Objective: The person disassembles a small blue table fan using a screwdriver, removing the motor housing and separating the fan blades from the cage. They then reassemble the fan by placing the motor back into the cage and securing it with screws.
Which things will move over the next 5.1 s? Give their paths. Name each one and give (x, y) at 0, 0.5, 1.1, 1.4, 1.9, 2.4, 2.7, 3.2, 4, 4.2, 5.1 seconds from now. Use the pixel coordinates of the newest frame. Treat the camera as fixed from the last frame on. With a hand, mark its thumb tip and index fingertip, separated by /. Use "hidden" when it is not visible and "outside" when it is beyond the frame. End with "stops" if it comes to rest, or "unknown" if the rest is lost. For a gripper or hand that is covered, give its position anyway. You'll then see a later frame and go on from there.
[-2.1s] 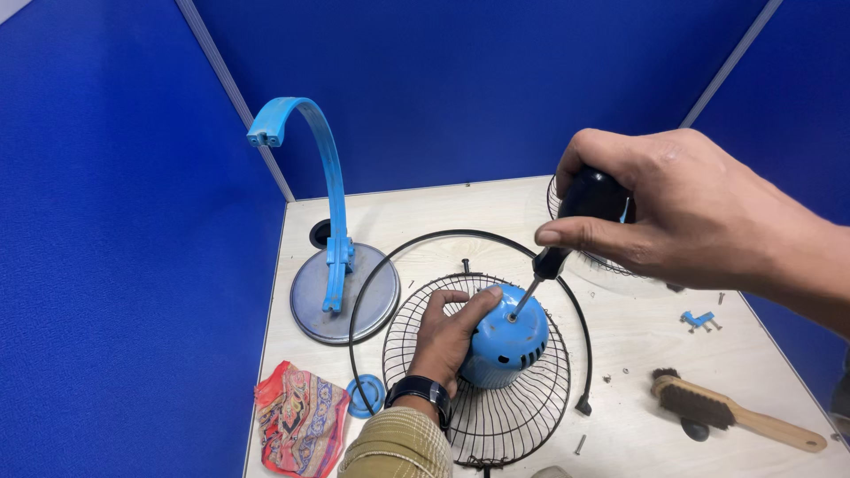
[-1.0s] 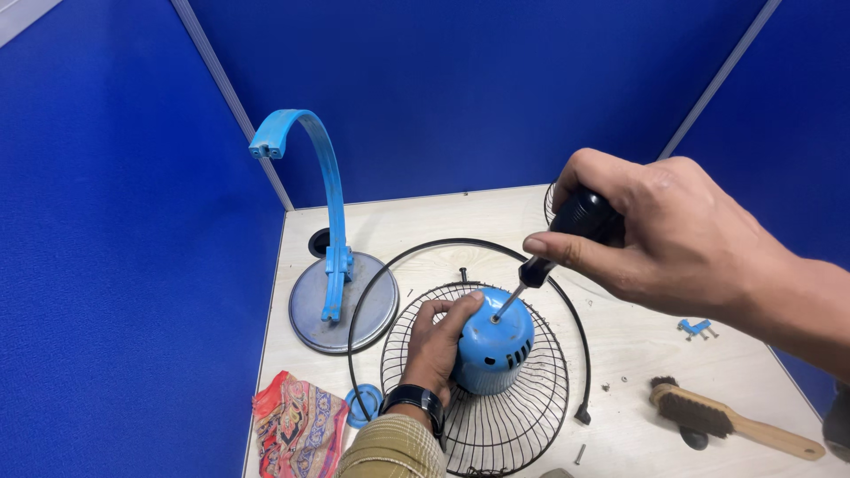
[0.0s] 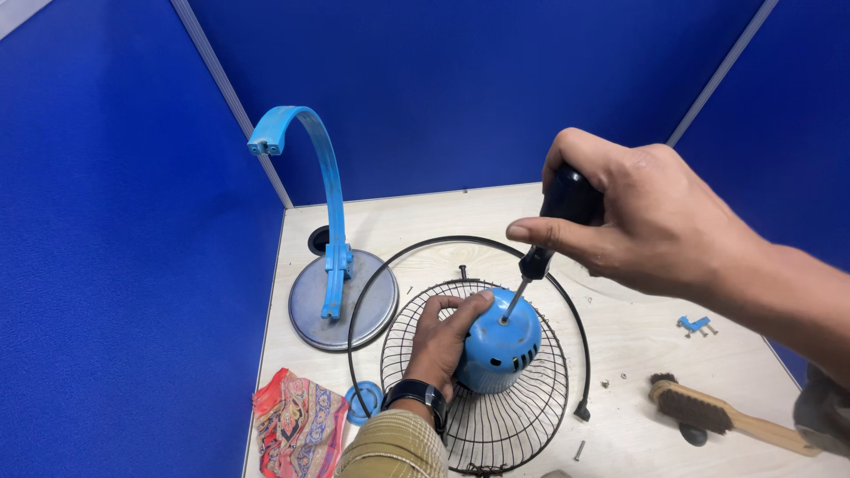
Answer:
right hand: (542, 239)/(574, 209) (535, 234)/(555, 211) (547, 221)/(564, 198) (536, 242)/(531, 207) (536, 233)/(507, 196) (534, 239)/(529, 192) (540, 250)/(576, 224) (537, 231)/(556, 196) (544, 234)/(582, 206) (512, 221)/(524, 172) (556, 234)/(571, 201)

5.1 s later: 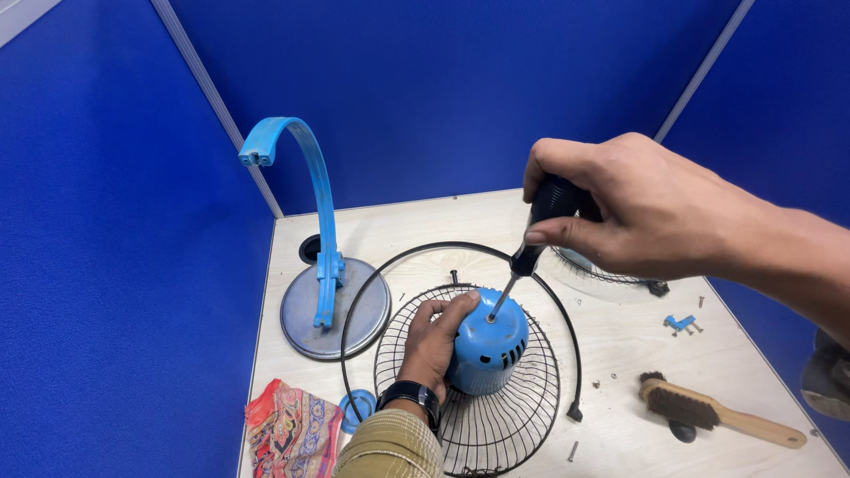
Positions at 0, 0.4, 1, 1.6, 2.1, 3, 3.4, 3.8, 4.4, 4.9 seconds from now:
black-handled screwdriver: (530, 248) (533, 251) (532, 250) (527, 250) (537, 247) (562, 223) (547, 238) (531, 208) (525, 244) (524, 257)
left hand: (474, 297)/(462, 309) (479, 298)/(465, 307) (474, 296)/(462, 306) (468, 297)/(458, 308) (472, 296)/(461, 308) (466, 299)/(453, 310) (456, 294)/(448, 309) (471, 315)/(443, 298) (472, 297)/(469, 302) (470, 300)/(468, 304)
right hand: (543, 240)/(556, 207) (534, 253)/(523, 204) (540, 248)/(551, 214) (540, 238)/(541, 218) (532, 246)/(537, 196) (567, 187)/(602, 178) (538, 216)/(563, 193) (560, 221)/(544, 236) (505, 291)/(505, 264) (500, 305)/(499, 279)

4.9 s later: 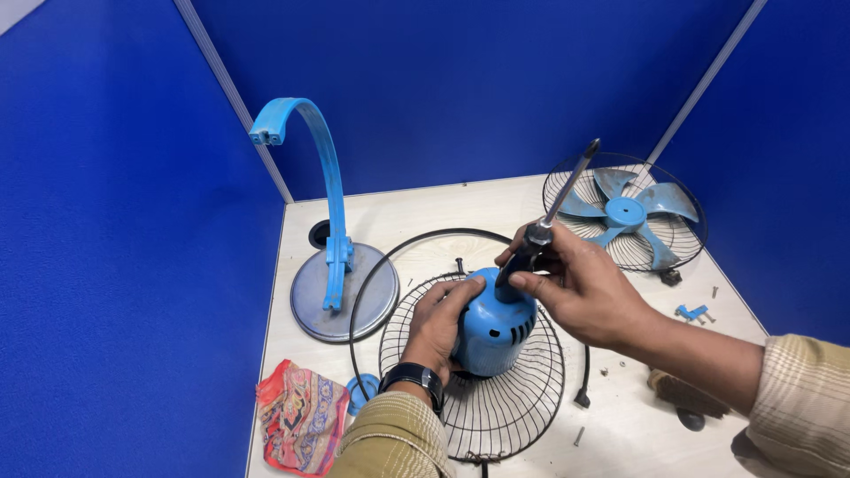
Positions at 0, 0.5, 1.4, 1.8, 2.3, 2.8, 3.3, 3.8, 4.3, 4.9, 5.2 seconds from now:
black-handled screwdriver: (538, 232) (543, 227) (584, 192) (561, 210) (555, 208) (539, 207) (542, 204) (551, 208) (531, 209) (537, 208) (540, 212)
right hand: (512, 280)/(512, 254) (517, 271)/(517, 250) (611, 171)/(623, 135) (575, 199)/(589, 156) (561, 198)/(568, 135) (550, 162)/(532, 132) (560, 160)/(533, 121) (564, 166)/(544, 119) (520, 196)/(518, 133) (529, 160)/(541, 146) (540, 171)/(556, 166)

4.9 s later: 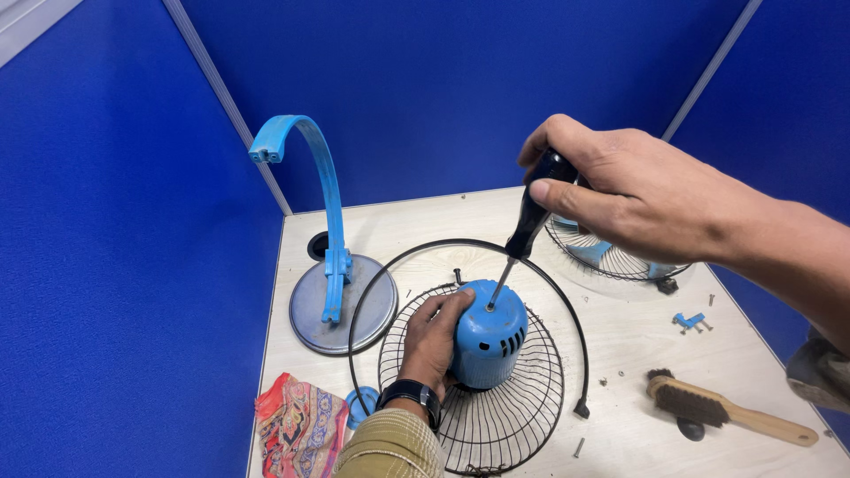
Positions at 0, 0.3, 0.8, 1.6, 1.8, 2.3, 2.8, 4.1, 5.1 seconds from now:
black-handled screwdriver: (527, 230) (530, 234) (540, 237) (537, 242) (539, 240) (540, 243) (538, 243) (628, 325) (618, 337)
blue fan motor housing: (487, 335) (491, 335) (492, 337) (488, 334) (492, 338) (486, 338) (492, 338) (491, 340) (466, 352)
left hand: (468, 294)/(466, 300) (475, 295)/(470, 301) (478, 296)/(473, 300) (470, 292)/(466, 300) (477, 295)/(473, 299) (467, 295)/(468, 302) (474, 297)/(469, 303) (473, 300)/(467, 299) (502, 360)/(441, 295)
right hand: (518, 185)/(530, 169) (530, 194)/(546, 187) (537, 211)/(584, 203) (517, 228)/(517, 191) (546, 214)/(584, 200) (548, 219)/(594, 204) (547, 222)/(588, 202) (634, 320)/(654, 305) (512, 363)/(538, 363)

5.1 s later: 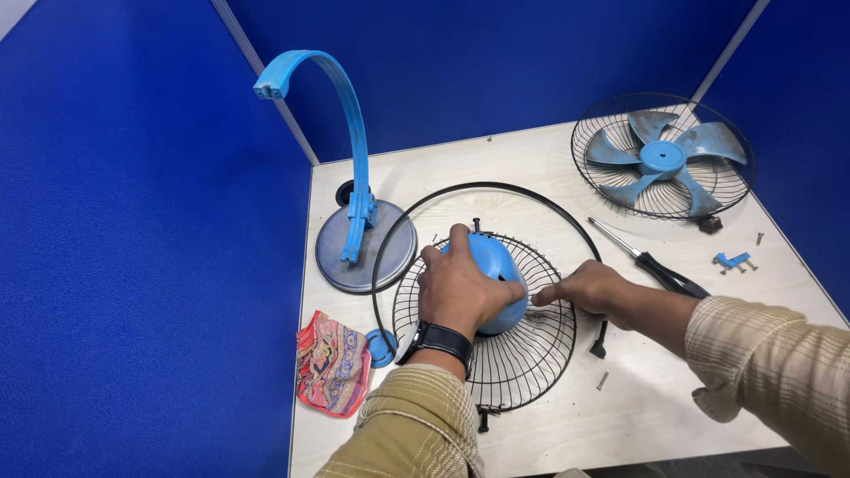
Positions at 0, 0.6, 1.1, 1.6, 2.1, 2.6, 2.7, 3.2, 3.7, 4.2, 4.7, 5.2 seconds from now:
blue fan motor housing: (485, 284) (490, 269) (497, 239) (508, 269) (509, 276) (524, 292) (516, 290) (516, 290) (516, 290) (510, 290) (555, 268) (607, 288)
black wire rear fan guard: (483, 321) (501, 296) (539, 234) (530, 218) (506, 259) (523, 276) (522, 277) (515, 272) (503, 250) (500, 250) (464, 186) (427, 200)
left hand: (523, 295)/(462, 231) (519, 283)/(462, 209) (522, 269)/(441, 197) (535, 313)/(466, 260) (538, 310)/(457, 269) (481, 334)/(455, 292) (437, 340)/(438, 303) (421, 280)/(440, 290) (399, 254)/(429, 266) (386, 239)/(420, 259) (340, 203)/(393, 215) (312, 215)/(350, 222)
right hand: (535, 302)/(562, 303) (557, 228)/(588, 252) (587, 171)/(581, 180) (560, 251)/(554, 246) (566, 351)/(565, 345) (598, 371)/(597, 360) (601, 373)/(595, 358) (592, 365)/(582, 351) (615, 307)/(644, 218) (515, 342)/(541, 261) (537, 299)/(567, 241) (637, 268)/(612, 257)

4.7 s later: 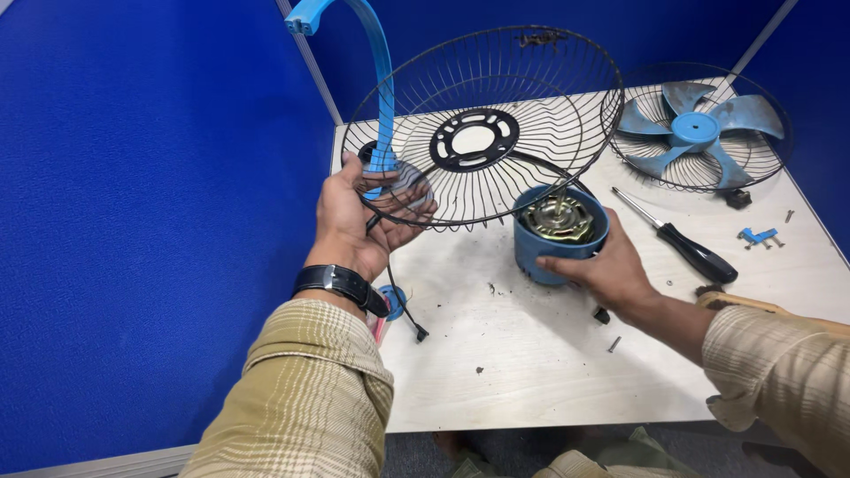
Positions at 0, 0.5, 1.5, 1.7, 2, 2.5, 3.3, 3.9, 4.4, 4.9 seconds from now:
blue fan motor housing: (560, 235) (613, 256) (602, 243) (578, 233) (557, 239) (568, 241) stops
black wire rear fan guard: (474, 139) (435, 153) (431, 164) (438, 158) (461, 144) (490, 148) (528, 176) (534, 177) (508, 177) (477, 181)
left hand: (347, 154)/(399, 171) (317, 163)/(356, 175) (343, 177)/(368, 192) (343, 173)/(369, 184) (358, 188)/(395, 195) (385, 179)/(421, 193) (421, 213)/(457, 218) (443, 230)/(480, 231) (438, 235)/(471, 238) (453, 211)/(459, 226)
right hand: (540, 266)/(575, 211) (644, 237)/(619, 230) (606, 238)/(620, 196) (570, 261)/(600, 202) (549, 281)/(583, 204) (597, 251)/(600, 223) (610, 242)/(606, 238) (598, 236)/(607, 229) (601, 241)/(611, 238) (607, 242)/(614, 236)

